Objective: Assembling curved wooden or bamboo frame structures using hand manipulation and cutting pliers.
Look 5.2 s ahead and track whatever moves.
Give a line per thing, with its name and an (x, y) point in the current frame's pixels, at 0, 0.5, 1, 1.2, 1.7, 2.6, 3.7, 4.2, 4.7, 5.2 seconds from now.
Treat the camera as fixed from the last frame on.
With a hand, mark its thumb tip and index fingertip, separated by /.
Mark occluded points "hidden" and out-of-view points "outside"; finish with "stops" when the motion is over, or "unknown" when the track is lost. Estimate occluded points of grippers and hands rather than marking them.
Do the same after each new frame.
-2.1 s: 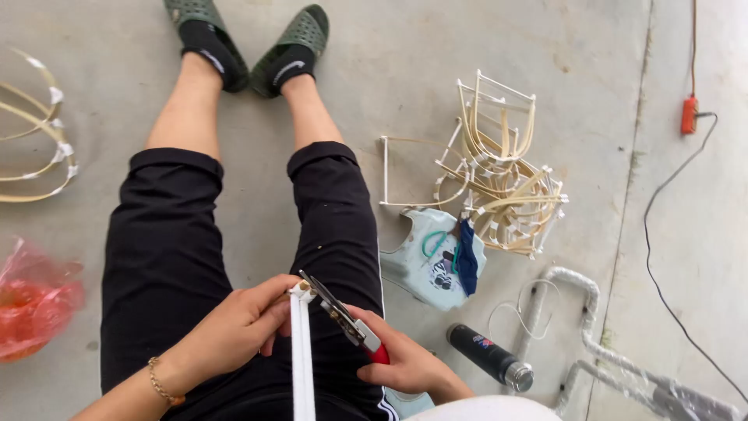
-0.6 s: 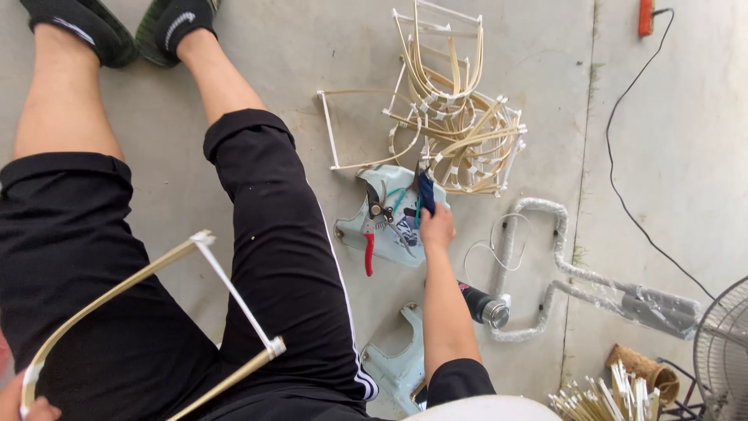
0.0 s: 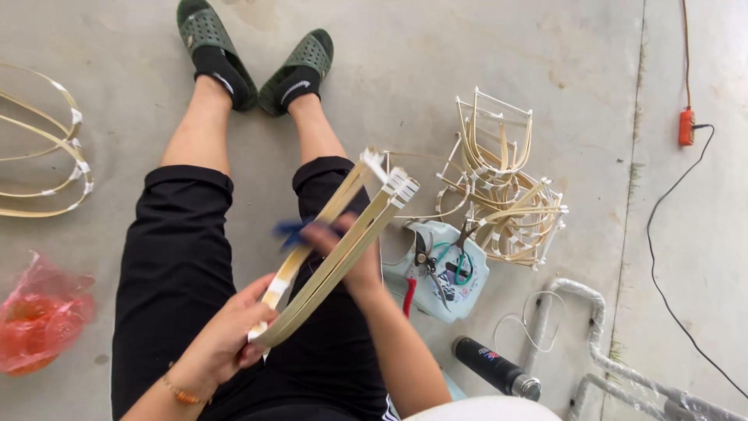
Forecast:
dark blue cloth: (299, 233) (366, 182) (304, 262) (310, 237) (262, 291) (281, 254) (333, 162) (272, 238) (274, 241) (448, 255)
U-shaped bamboo frame: (327, 257) (337, 263) (279, 208) (351, 266) (295, 235) (317, 261) (314, 246) (294, 281) (289, 315) (254, 208)
left hand: (275, 311)/(290, 282) (274, 318)/(286, 284) (185, 262)/(165, 232) (236, 318)/(254, 272) (279, 300)/(290, 277) (276, 312)/(291, 285) (272, 289)/(291, 268) (276, 290)/(287, 280) (275, 285)/(293, 266) (208, 258)/(200, 239)
right hand: (312, 231)/(325, 233) (333, 200)/(368, 171) (325, 282)/(311, 233) (335, 240)/(326, 231) (285, 303)/(288, 245) (288, 260)/(307, 213) (325, 191)/(336, 177) (281, 259)/(290, 253) (276, 241)/(284, 235) (441, 259)/(454, 252)

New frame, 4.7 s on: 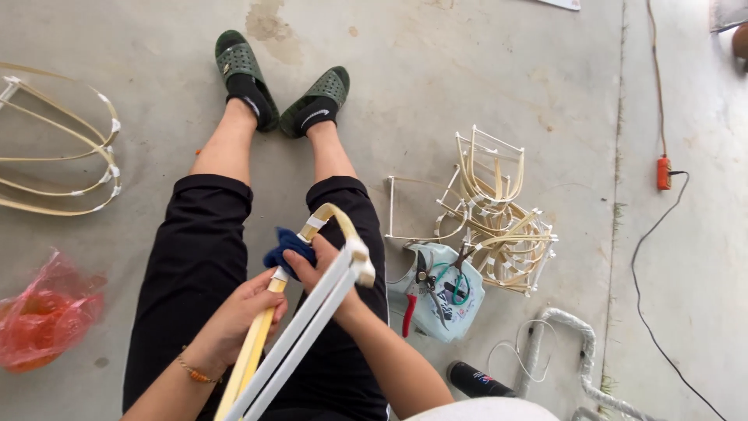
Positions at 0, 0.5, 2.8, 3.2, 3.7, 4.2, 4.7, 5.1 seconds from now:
dark blue cloth: (289, 250) (449, 275) (457, 300) stops
U-shaped bamboo frame: (298, 322) (267, 223) hidden (60, 120) stops
U-shaped bamboo frame: (428, 209) (428, 209) (428, 209) (391, 229) (337, 208) (312, 273) (323, 289) (323, 285)
left hand: (285, 295)/(301, 278) (221, 269)/(215, 251) (166, 303)/(140, 286) (313, 258)/(293, 209) (287, 247)/(296, 249) (330, 292)/(327, 239) (341, 302)/(338, 274) (305, 265)/(322, 236)
right hand: (288, 253)/(295, 249) (442, 280)/(454, 274) (392, 247)/(390, 242) (478, 268)/(498, 271) (373, 262)/(392, 223) (363, 281)/(356, 268) (357, 295)/(351, 276) (356, 253)/(346, 233)

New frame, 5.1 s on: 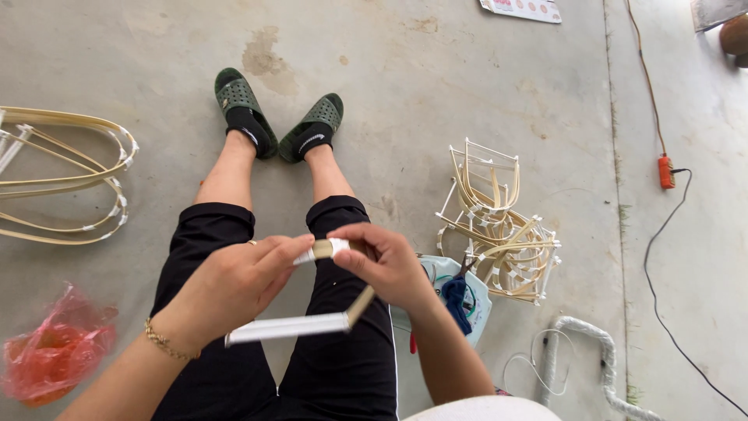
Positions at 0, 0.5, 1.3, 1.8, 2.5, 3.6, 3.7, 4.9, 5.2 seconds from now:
U-shaped bamboo frame: (310, 287) (292, 307) (367, 327) (373, 322) (353, 329) (308, 245) (314, 247) (359, 281) (289, 252)
left hand: (292, 268)/(306, 239) (275, 238)/(284, 224) (273, 260)/(296, 256) (278, 259)/(293, 252) (273, 253)/(295, 249) (303, 302)/(301, 284) (299, 303)/(296, 285) (308, 377)/(279, 295) (235, 276)/(239, 251)
right hand: (342, 255)/(332, 238) (315, 260)/(316, 247) (288, 275)/(288, 263) (285, 275)/(290, 272) (357, 260)/(342, 263) (389, 234)/(355, 231) (385, 240)/(360, 236) (363, 281)/(358, 256) (345, 336)/(353, 296)

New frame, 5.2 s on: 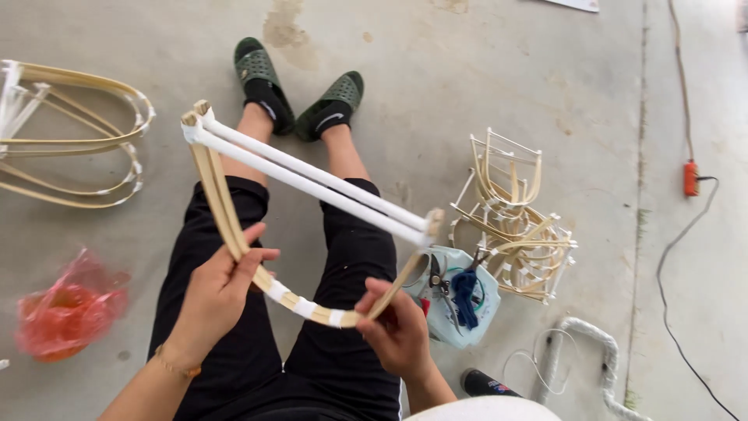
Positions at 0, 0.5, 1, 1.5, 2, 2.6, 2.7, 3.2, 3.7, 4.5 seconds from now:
dark blue cloth: (465, 296) (465, 296) (454, 283) (375, 293) (308, 261) (336, 244) (317, 267) (323, 247) (380, 189) (328, 264)
U-shaped bamboo frame: (310, 234) (305, 219) (305, 251) (324, 245) (324, 260) (345, 262) (330, 210) (357, 248) (346, 263) (355, 263)
left hand: (256, 254)/(261, 229) (263, 288)/(265, 257) (263, 298)/(278, 283) (292, 295)/(308, 286) (287, 308)/(301, 291) (288, 301)/(299, 283) (258, 259)/(255, 262) (279, 291)/(305, 273) (283, 306)/(299, 278) (296, 307)/(309, 275)
right hand: (362, 323)/(372, 283) (329, 332)/(345, 303) (446, 287)/(464, 275) (375, 296)/(386, 276) (313, 245)/(345, 212) (318, 255)/(323, 239) (307, 280)/(301, 262) (329, 248)/(326, 240) (341, 220)/(368, 204) (325, 251)/(338, 226)

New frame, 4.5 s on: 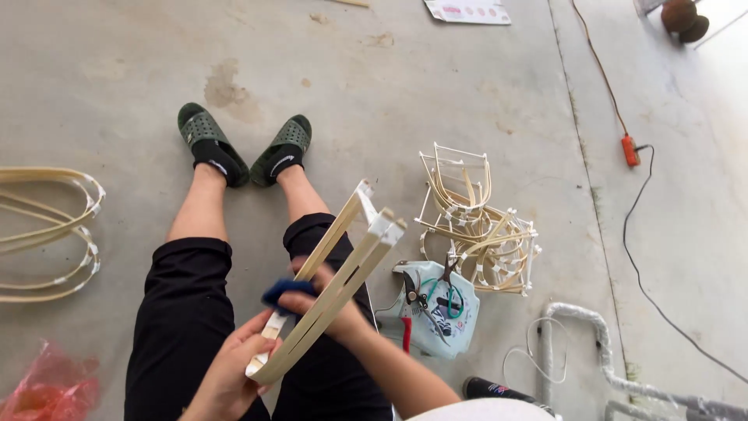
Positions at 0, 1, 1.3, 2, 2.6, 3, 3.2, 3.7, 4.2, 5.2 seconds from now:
red-handled pruning shears: (409, 306) (409, 306) (409, 306) (416, 301) (333, 335) (309, 356) (324, 341) (356, 291) (351, 295) (345, 322)
dark blue cloth: (288, 294) (430, 279) (438, 283) (448, 306) stops
U-shaped bamboo frame: (327, 287) (226, 366) (193, 391) (205, 382) (262, 399) (267, 409) (263, 411) (228, 369) (248, 414) (281, 404)
right hand: (294, 279)/(304, 253) (419, 286)/(424, 281) (431, 293)/(448, 282) (420, 328)/(437, 309) (346, 373)/(342, 343) (347, 375)/(340, 344) (342, 371)/(337, 342) (326, 351)/(334, 311) (325, 358)/(325, 317) (351, 357)/(349, 323)

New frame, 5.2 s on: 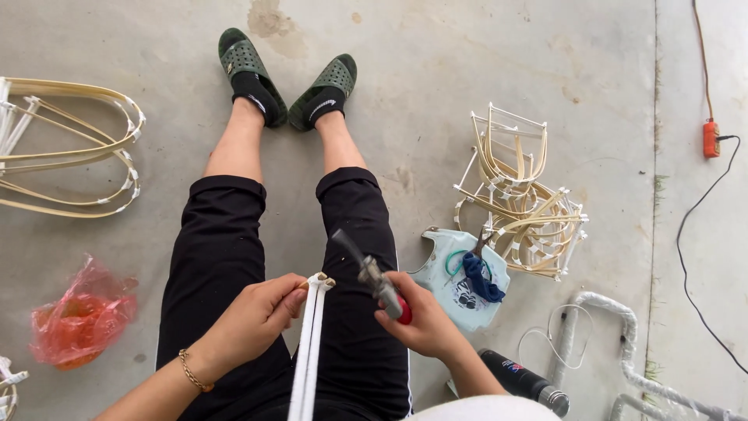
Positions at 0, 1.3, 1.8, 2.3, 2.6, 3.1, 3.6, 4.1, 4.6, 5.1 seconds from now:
red-handled pruning shears: (378, 282) (457, 272) (443, 282) stops
dark blue cloth: (482, 277) (482, 277) (482, 277) (482, 277) (482, 277) (482, 277) (482, 277) (482, 277) (483, 275) (316, 233)
U-shaped bamboo frame: (307, 349) hidden hidden hidden (120, 86) stops
U-shaped bamboo frame: (538, 225) (538, 225) (522, 230) (584, 220) (371, 182) (207, 276) (261, 254) (281, 242) (278, 235) (325, 292)
right hand: (378, 316)/(378, 282) (449, 283)/(479, 270) (482, 238)/(479, 240) (557, 238)/(578, 227) (455, 251)/(437, 254) (345, 364)/(335, 349) (347, 364)/(336, 359) (396, 269)/(386, 261) (496, 280)/(496, 278) (318, 215)/(350, 201)

